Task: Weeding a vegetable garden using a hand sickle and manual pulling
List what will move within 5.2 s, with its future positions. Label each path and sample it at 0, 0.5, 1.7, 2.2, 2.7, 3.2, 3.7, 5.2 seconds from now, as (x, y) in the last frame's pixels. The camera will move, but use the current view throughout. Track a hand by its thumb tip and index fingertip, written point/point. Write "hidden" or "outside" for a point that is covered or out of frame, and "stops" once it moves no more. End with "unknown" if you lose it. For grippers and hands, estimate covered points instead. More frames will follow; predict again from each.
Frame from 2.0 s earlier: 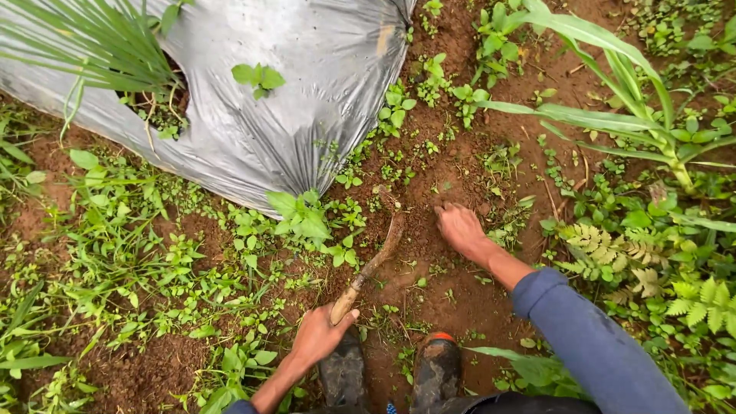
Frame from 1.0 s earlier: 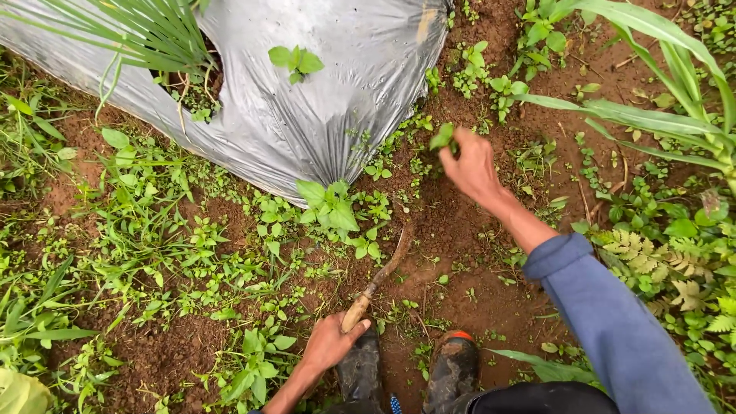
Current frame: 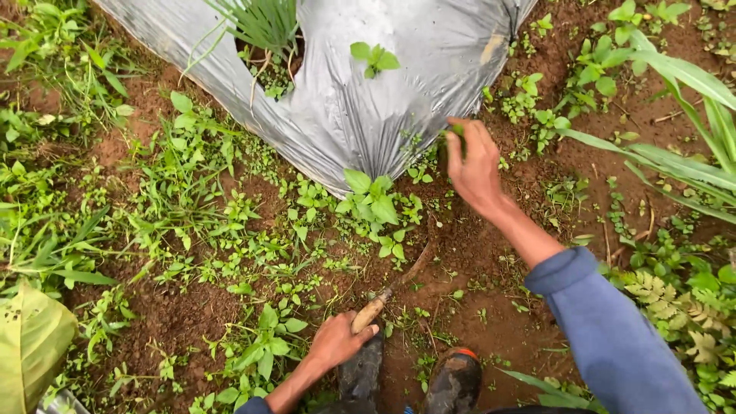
large leafy weed: (369, 198) (369, 198) (392, 225) (419, 254) hidden hidden hidden hidden
right hand: (451, 135)/(448, 123) (381, 75)/(380, 66) (407, 229)/(409, 234) (447, 267)/(440, 273) (411, 212)/(419, 213) (477, 221)/(480, 232) (465, 218)/(462, 232) (444, 143)/(448, 140)

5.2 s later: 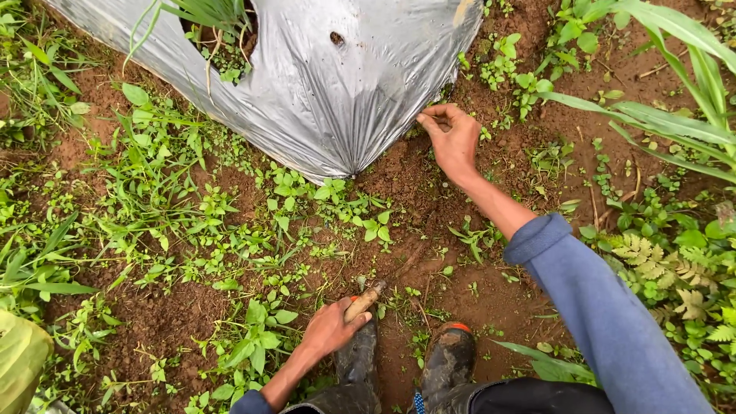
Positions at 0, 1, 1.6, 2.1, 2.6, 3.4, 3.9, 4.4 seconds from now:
right hand: (420, 117)/(424, 113) (451, 108)/(453, 96) (481, 115)/(477, 106) (466, 128)/(465, 121) (428, 154)/(437, 144) (443, 159)/(449, 149) (485, 134)/(495, 123) (520, 177)/(513, 168)

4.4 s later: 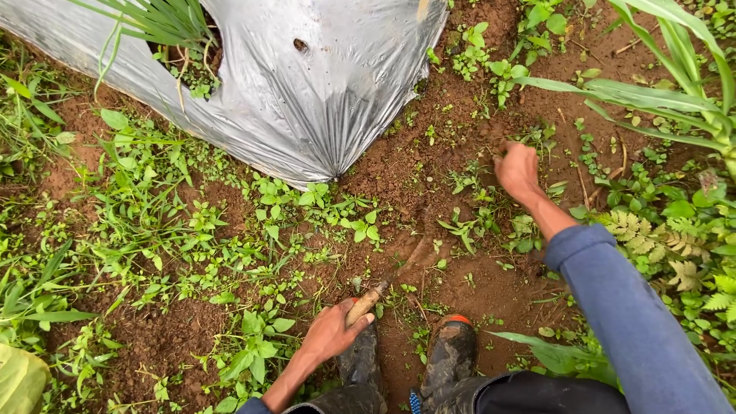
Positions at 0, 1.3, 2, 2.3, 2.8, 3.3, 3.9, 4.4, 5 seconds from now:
hand sickle with wooden handle: (381, 287) (410, 208) (403, 229) (440, 193) (463, 169) (445, 179) (439, 156) (431, 161) (417, 271)
left hand: (366, 324)/(358, 313) (396, 246)/(394, 253) (396, 266)/(392, 277) (430, 217)/(421, 229) (459, 199)/(450, 208) (432, 208)/(428, 217) (427, 185)/(422, 199) (419, 193)/(414, 212) (402, 294)/(389, 301)
right hand: (506, 163)/(499, 156) (481, 224)/(488, 202) (479, 224)/(488, 200) (482, 231)/(488, 202) (493, 224)/(492, 202) (484, 230)/(491, 206) (484, 232)/(489, 202) (481, 232)/(487, 200) (486, 104)/(506, 87)

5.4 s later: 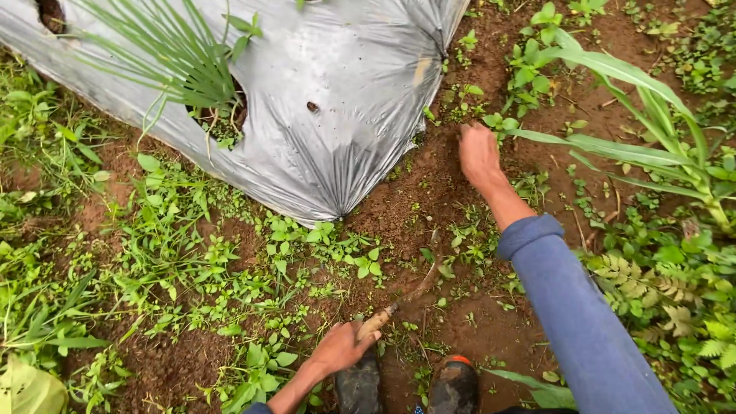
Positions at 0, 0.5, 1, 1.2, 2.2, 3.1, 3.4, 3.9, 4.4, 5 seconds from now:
hand sickle with wooden handle: (391, 309) (393, 320) (391, 313) (390, 319) (389, 305) (391, 327) (392, 326) (394, 323) (389, 284) (385, 271)
left hand: (375, 340)/(366, 344) (379, 348)/(363, 354) (375, 347)/(364, 350) (375, 348)/(363, 352) (366, 333)/(360, 328) (370, 352)/(359, 350) (369, 353)/(359, 349) (376, 350)/(363, 350) (371, 310)/(367, 322) (365, 302)/(360, 313)
right hand: (473, 140)/(466, 138) (449, 123)/(454, 113) (479, 167)/(500, 161) (430, 119)/(444, 97) (468, 164)/(471, 165) (412, 173)/(418, 164) (429, 164)/(430, 164) (454, 174)/(450, 173) (470, 199)/(467, 195) (466, 210)/(465, 206)

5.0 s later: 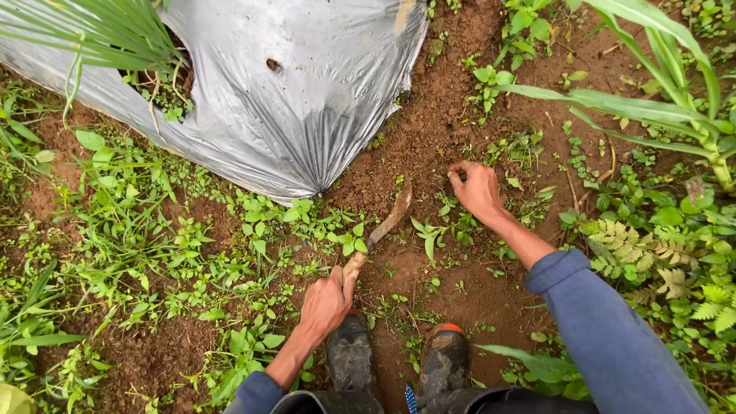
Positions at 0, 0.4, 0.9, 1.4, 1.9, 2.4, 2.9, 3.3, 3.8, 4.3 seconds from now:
hand sickle with wooden handle: (368, 245) (353, 277) (355, 226) (371, 275) (300, 298) (348, 262) (307, 274) (323, 269) (358, 277) (307, 301)
left hand: (349, 279)/(344, 289) (337, 310)/(330, 319) (348, 261)/(343, 250) (352, 299)/(347, 298) (291, 318)/(270, 321) (325, 284)/(332, 275) (298, 306)/(286, 300) (316, 288)/(305, 284) (343, 297)/(335, 289) (299, 329)/(294, 326)
right hand: (453, 176)/(451, 172) (455, 176)/(451, 169) (468, 176)/(464, 169) (499, 164)/(498, 155) (410, 235)/(385, 218) (484, 208)/(480, 205) (469, 221)/(465, 214) (465, 219)/(463, 212) (421, 211)/(418, 203) (377, 221)/(371, 203)

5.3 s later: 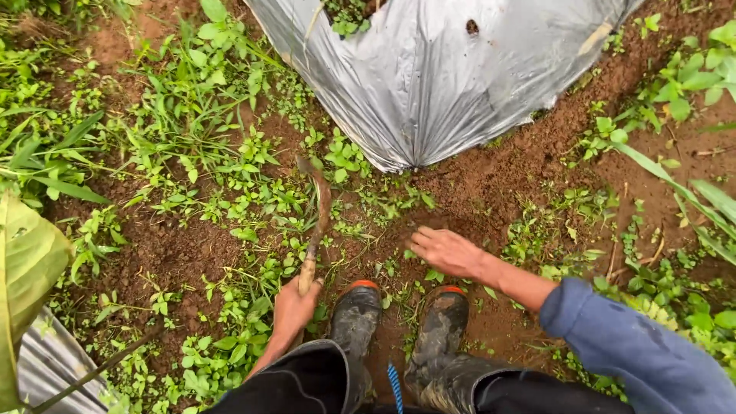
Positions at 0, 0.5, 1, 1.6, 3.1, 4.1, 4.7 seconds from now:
hand sickle with wooden handle: (312, 251) (319, 239) (320, 238) (320, 236) (321, 237) (323, 235) (321, 243)
left hand: (318, 285)/(314, 292) (327, 278)/(314, 282) (327, 274)/(313, 264) (327, 271)/(316, 262) (323, 267)/(317, 267) (316, 250)/(324, 269) (325, 267)/(321, 272)
right hand: (428, 246)/(414, 242) (420, 207)/(411, 201) (412, 229)/(399, 216) (422, 245)/(414, 238) (424, 202)/(415, 202) (433, 255)/(435, 255) (392, 213)/(387, 201)

